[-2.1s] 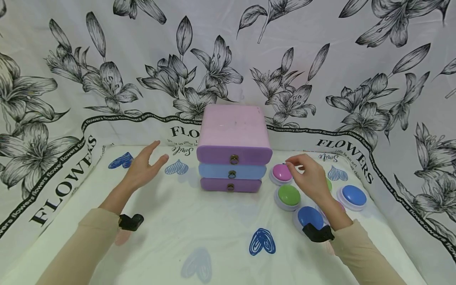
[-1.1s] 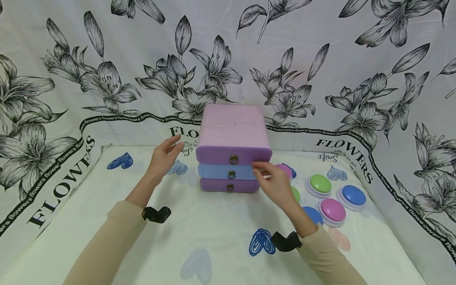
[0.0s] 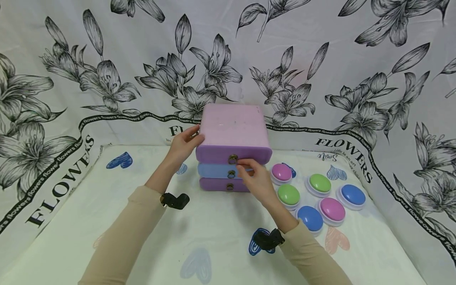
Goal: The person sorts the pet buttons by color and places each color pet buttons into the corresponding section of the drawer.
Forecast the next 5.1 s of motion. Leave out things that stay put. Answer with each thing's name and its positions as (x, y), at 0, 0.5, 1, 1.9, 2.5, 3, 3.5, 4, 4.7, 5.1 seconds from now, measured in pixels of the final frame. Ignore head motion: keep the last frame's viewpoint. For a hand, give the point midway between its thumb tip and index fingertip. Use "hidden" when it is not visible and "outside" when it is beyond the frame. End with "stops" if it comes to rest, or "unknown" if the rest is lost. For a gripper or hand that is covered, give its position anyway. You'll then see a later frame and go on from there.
purple plastic drawer: (234, 155) (234, 155) (233, 155) (233, 158) (234, 163) (234, 167) (234, 171) (234, 175) (234, 179) (233, 181)
right hand: (231, 166) (225, 166) (222, 165) (224, 172) (225, 181) (225, 188) (225, 196) (225, 204) (224, 216) (224, 221)

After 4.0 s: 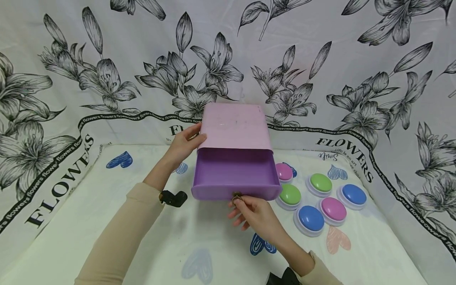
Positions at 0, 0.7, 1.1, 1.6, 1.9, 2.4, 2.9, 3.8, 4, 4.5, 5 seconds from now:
right hand: (226, 205) (226, 217) (226, 222) (225, 225) (225, 226) (230, 227) (250, 231) (304, 210) (306, 212) (308, 216) (308, 218)

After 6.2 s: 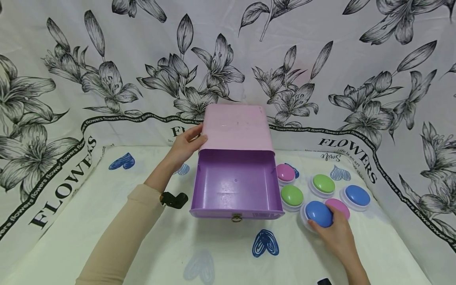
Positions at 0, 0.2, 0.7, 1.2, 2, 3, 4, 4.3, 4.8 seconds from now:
blue pet button: (318, 215) (318, 212) (318, 199) (316, 183) (305, 164) (253, 161) (218, 170) (215, 172) (216, 176)
right hand: (315, 215) (316, 211) (316, 198) (313, 181) (301, 163) (247, 162) (213, 169) (209, 171) (211, 175)

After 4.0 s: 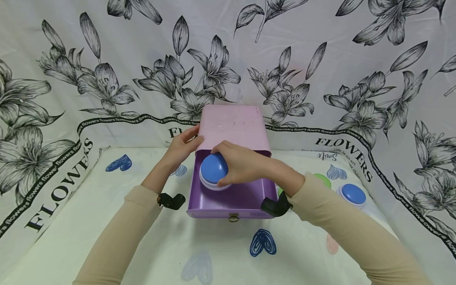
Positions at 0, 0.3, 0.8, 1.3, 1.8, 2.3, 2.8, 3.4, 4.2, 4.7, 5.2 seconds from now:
right hand: (210, 169) (206, 171) (208, 175) (209, 175) (213, 171) (233, 160) (275, 140) (319, 139) (349, 167) (353, 185) (353, 192)

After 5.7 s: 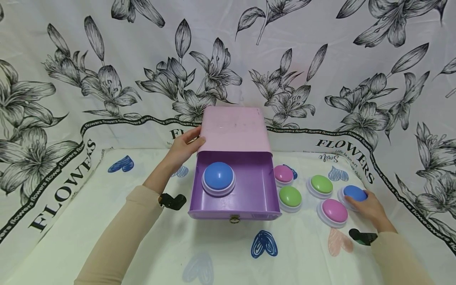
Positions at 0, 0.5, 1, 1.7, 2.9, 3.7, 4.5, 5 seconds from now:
blue pet button: (354, 195) (353, 187) (345, 174) (330, 161) (295, 152) (268, 168) (256, 182) (252, 187)
right hand: (355, 194) (353, 185) (344, 172) (327, 158) (290, 151) (264, 167) (250, 181) (246, 186)

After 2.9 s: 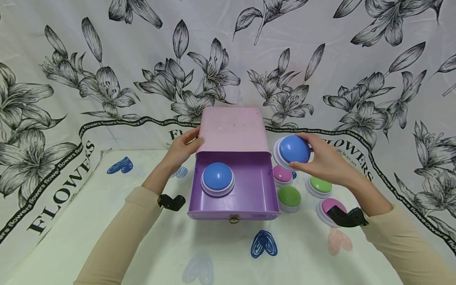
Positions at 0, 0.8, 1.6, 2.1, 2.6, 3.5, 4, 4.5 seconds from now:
blue pet button: (293, 152) (266, 168) (254, 182) (250, 187) stops
right hand: (289, 150) (262, 167) (249, 181) (245, 186) (245, 188) (244, 187) (243, 180) (242, 190)

